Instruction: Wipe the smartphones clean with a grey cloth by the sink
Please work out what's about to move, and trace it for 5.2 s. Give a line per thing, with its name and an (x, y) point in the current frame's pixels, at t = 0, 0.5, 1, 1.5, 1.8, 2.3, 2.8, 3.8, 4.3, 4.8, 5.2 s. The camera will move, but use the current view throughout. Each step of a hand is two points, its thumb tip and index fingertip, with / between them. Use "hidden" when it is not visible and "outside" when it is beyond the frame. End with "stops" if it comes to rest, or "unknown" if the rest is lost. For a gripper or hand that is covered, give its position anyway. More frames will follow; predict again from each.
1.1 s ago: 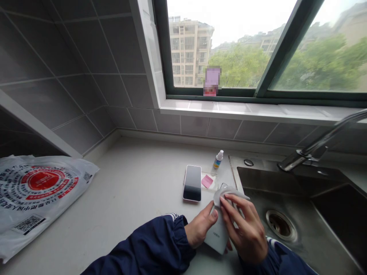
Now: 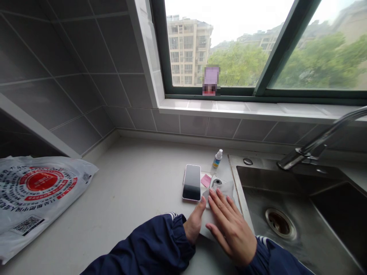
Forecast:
white OPPO smartphone: (212, 210) (218, 220) (213, 205) (218, 214) (219, 219) (204, 193) (202, 190) (221, 227) (222, 229) (222, 222) (219, 218)
grey cleaning cloth: (219, 197) (224, 194) (215, 194) (221, 193) (226, 194) (210, 203) (209, 205) (230, 195) (224, 197) (230, 200) (232, 198)
left hand: (203, 197)/(217, 193) (209, 203)/(215, 192) (201, 197)/(214, 192) (210, 203)/(216, 186) (210, 205)/(217, 192) (184, 182)/(209, 179) (183, 181)/(206, 177) (214, 210)/(230, 207) (219, 215)/(233, 212) (211, 206)/(229, 207) (204, 201)/(225, 201)
right hand: (211, 222)/(209, 198) (214, 216)/(216, 192) (211, 224)/(207, 200) (215, 218)/(216, 193) (216, 216)/(219, 190) (202, 246)/(193, 221) (210, 226)/(204, 205) (232, 207)/(233, 185) (227, 211)/(228, 188) (239, 203)/(236, 186) (240, 197)/(239, 187)

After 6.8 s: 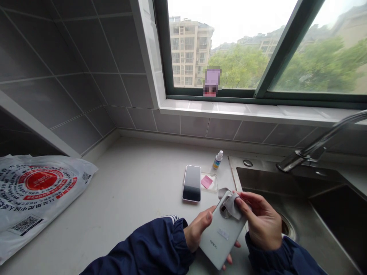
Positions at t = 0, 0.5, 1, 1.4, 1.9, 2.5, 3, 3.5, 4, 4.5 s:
white OPPO smartphone: (224, 231) (221, 227) (224, 233) (224, 234) (222, 229) (221, 225) (224, 234) (220, 222) (219, 219) (212, 206)
grey cleaning cloth: (230, 204) (230, 203) (228, 204) (228, 205) (230, 202) (232, 203) (227, 206) (233, 203) (230, 199) (217, 197)
left hand: (211, 211)/(231, 212) (207, 208)/(227, 209) (213, 212)/(233, 216) (213, 212)/(233, 217) (208, 209)/(229, 212) (208, 210)/(226, 208) (219, 225)/(233, 216) (214, 217)/(225, 207) (214, 219)/(221, 204) (202, 201)/(210, 191)
right hand: (237, 202)/(242, 195) (236, 198)/(239, 193) (235, 199)/(230, 194) (234, 200)/(232, 197) (236, 201)/(240, 201) (238, 201)/(241, 198) (236, 202)/(232, 195) (242, 199)/(239, 195) (238, 199)/(238, 190) (223, 209)/(221, 200)

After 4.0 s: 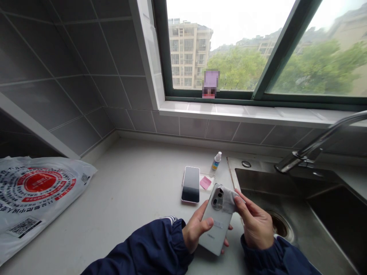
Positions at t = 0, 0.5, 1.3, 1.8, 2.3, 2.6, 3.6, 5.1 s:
white OPPO smartphone: (217, 219) (210, 207) (208, 204) (207, 207) (211, 203) (210, 210) hidden (203, 210)
grey cleaning cloth: (228, 200) (216, 198) (220, 203) (223, 218) (238, 191) (233, 192) (232, 194) (226, 195)
left hand: (212, 219)/(219, 204) (200, 202)/(209, 192) (203, 200)/(205, 184) (199, 200)/(206, 193) (216, 216)/(219, 203) (225, 229)/(210, 188) unknown
right hand: (236, 200)/(236, 190) (221, 209)/(219, 201) (219, 224)/(212, 212) (223, 233)/(218, 216) (238, 195)/(232, 190) (233, 196)/(229, 195) (231, 196)/(227, 199) (229, 198)/(224, 208)

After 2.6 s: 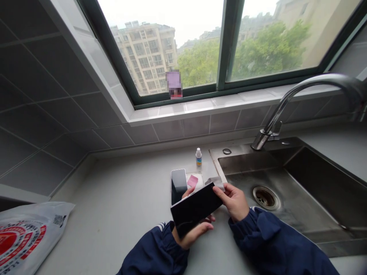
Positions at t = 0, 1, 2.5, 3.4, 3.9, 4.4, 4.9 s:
white OPPO smartphone: (197, 209) hidden (189, 212) (185, 211) (191, 215) (190, 215) (180, 215)
grey cleaning cloth: (215, 183) (215, 186) (209, 188) (209, 191) (211, 188) (209, 189) (199, 193)
right hand: (215, 188)/(213, 188) (214, 189)/(213, 192) (212, 191)/(210, 201) (211, 193)/(211, 204) (211, 193)/(213, 205) (211, 192)/(215, 206) (207, 208)/(199, 204)

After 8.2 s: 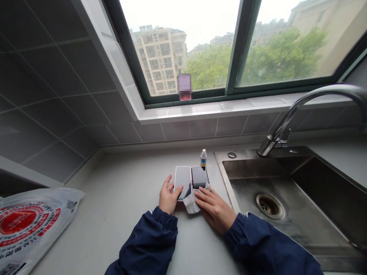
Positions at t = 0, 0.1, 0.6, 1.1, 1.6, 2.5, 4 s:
black-screen smartphone with pink edges: (183, 183) (184, 182) (187, 189) (198, 204) (197, 201) (199, 207) (197, 200)
grey cleaning cloth: (193, 202) (196, 204) (209, 193) (215, 179) (199, 196) (206, 189) (192, 208)
left hand: (183, 185)/(173, 175) (182, 184)/(175, 175) (180, 184)/(192, 179) (187, 189)/(203, 186) (185, 191)/(197, 184) (188, 194)/(203, 188) (182, 189)/(200, 186)
right hand: (205, 207)/(194, 201) (205, 208)/(195, 204) (216, 191)/(210, 185) (220, 187)/(217, 176) (199, 224)/(192, 202) (201, 214)/(198, 191) (192, 243)/(185, 214)

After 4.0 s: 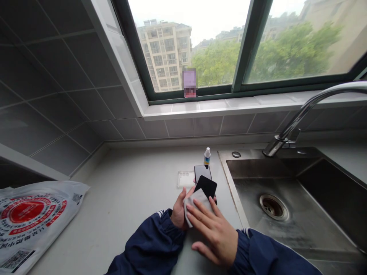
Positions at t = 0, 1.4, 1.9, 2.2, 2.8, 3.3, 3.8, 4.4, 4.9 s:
black-screen smartphone with pink edges: (201, 199) (200, 211) (200, 210) (199, 211) (201, 212) (201, 218) (202, 211) (203, 210) (203, 217)
grey cleaning cloth: (196, 206) (205, 190) (207, 186) (204, 195) (205, 213) (206, 195) (201, 214) (198, 221) (203, 205)
left hand: (186, 187)/(203, 184) (192, 192)/(208, 188) (192, 192)/(208, 186) (190, 195)/(206, 192) (187, 206)/(200, 195) (192, 211)/(202, 196) (189, 205)/(199, 196) (187, 202)/(204, 195) (191, 207)/(200, 198)
right hand: (195, 241)/(188, 212) (205, 213)/(199, 194) (206, 208)/(203, 188) (202, 224)/(196, 202) (204, 244)/(196, 218) (204, 223)/(199, 200) (200, 248)/(191, 221) (196, 257)/(186, 228) (200, 236)/(193, 210)

